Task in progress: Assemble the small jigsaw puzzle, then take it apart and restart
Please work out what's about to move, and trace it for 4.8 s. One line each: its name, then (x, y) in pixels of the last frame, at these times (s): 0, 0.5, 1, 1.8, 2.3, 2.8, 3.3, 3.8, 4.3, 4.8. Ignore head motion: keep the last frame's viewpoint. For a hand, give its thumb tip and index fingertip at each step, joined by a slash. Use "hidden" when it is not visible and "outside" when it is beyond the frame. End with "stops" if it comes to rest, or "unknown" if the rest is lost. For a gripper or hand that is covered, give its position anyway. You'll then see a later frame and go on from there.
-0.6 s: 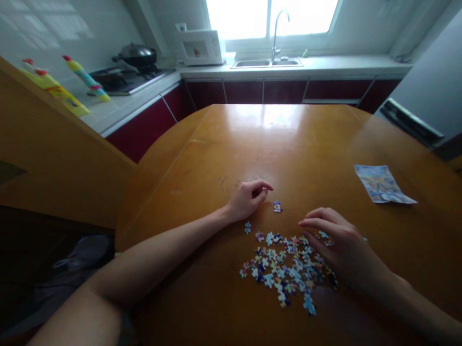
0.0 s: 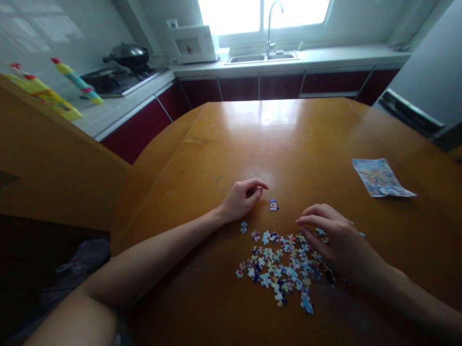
left hand: (263, 191)/(267, 192) (263, 191)/(267, 192) (263, 192)/(268, 193) (263, 192)/(268, 194) (263, 192)/(268, 194) (264, 192)/(268, 194) (264, 193)/(268, 194) (264, 193)/(268, 194) (263, 193)/(268, 194) (277, 220)/(283, 213)
right hand: (305, 229)/(298, 230) (304, 228)/(298, 230) (304, 225)/(296, 227) (304, 225)/(296, 226) (305, 226)/(296, 226) (298, 235)/(291, 238) (286, 264)/(287, 269) (282, 266)/(289, 276) (295, 237)/(290, 238) (295, 233)/(288, 216)

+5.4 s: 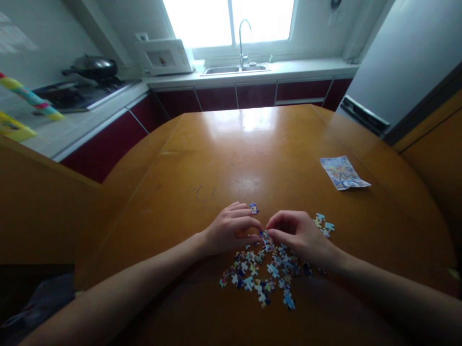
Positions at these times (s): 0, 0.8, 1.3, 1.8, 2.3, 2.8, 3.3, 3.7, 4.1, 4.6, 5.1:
pale blue and purple puzzle piece: (265, 235) (271, 207) (252, 201) (252, 202) (252, 203) (272, 189) (279, 210) stops
left hand: (264, 242)/(261, 232) (251, 209)/(246, 217) (249, 211)/(244, 219) (249, 211)/(246, 219) (249, 211)/(245, 219) (249, 209)/(253, 209) (248, 207)/(252, 209) (247, 206)/(252, 208) (247, 206)/(252, 208) (242, 200)/(249, 202) (241, 199)/(247, 199)
right hand: (267, 234)/(267, 233) (273, 207)/(273, 208) (257, 199)/(253, 201) (257, 199)/(254, 203) (257, 200)/(256, 203) (276, 189)/(274, 191) (286, 208)/(281, 212) stops

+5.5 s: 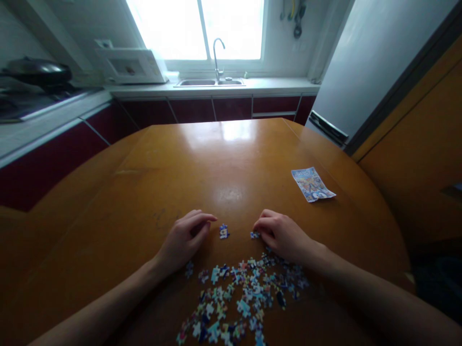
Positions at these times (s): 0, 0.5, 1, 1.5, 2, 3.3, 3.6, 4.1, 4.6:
right hand: (263, 231)/(254, 236) (263, 232)/(254, 236) (263, 232)/(254, 236) (266, 230)/(255, 236) (264, 227)/(261, 231) (279, 208)/(277, 210) (280, 208)/(277, 209) (263, 265)/(258, 271) (255, 329)/(261, 337)

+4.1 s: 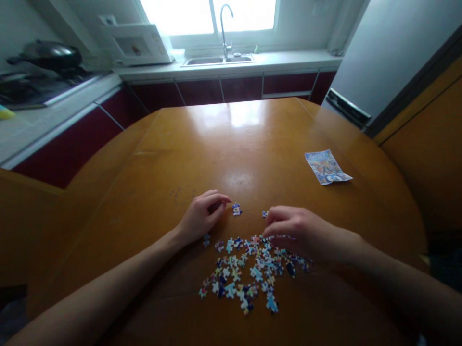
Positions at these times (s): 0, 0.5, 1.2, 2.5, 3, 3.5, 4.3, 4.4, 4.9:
lilac patterned puzzle piece: hidden hidden (259, 217) (234, 203) stops
left hand: (225, 204)/(231, 205) (226, 204)/(231, 205) (226, 207)/(233, 209) (226, 213)/(235, 214) (225, 213)/(235, 214) (223, 211)/(234, 209) (228, 210)/(231, 205) (232, 213)/(233, 205) (232, 214)/(236, 209)
right hand: (274, 238)/(268, 243) (266, 289)/(271, 296) (261, 220)/(259, 216) (239, 200)/(234, 205) (238, 200)/(236, 205) (238, 200)/(238, 204) (245, 199)/(237, 207) (245, 199)/(237, 207) (246, 195)/(237, 202)

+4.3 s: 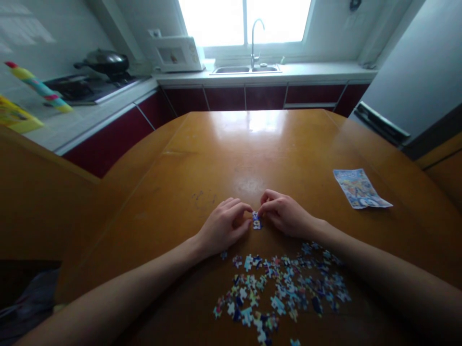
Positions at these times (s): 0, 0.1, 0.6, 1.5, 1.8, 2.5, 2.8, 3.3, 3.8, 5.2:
left hand: (249, 221)/(253, 217) (254, 226)/(256, 218) (254, 226)/(258, 222) (255, 227)/(257, 224) (256, 229)/(256, 225) (254, 229)/(256, 224) (253, 228)/(255, 225) (252, 225)/(255, 222) (248, 220)/(255, 217) (244, 217)/(255, 217)
right hand: (267, 212)/(258, 220) (267, 212)/(259, 220) (269, 208)/(260, 215) (259, 228)/(262, 227) (258, 228)/(262, 228) (258, 228)/(260, 227) (258, 227)/(260, 226) (271, 185)/(271, 192) (280, 174)/(280, 180) (280, 173)/(280, 179)

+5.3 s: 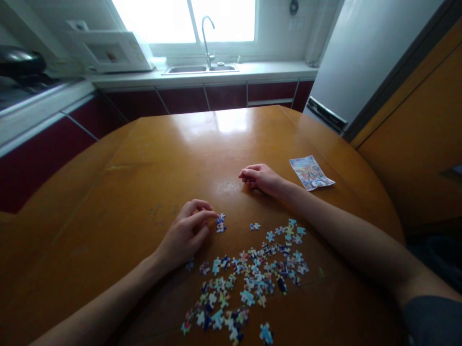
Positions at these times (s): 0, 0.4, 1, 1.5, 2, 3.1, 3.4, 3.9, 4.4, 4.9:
right hand: (241, 172)/(241, 178) (241, 169)/(242, 175) (284, 209)/(282, 212) (305, 202)/(299, 200) (301, 203)/(298, 202) (300, 205)/(297, 206) stops

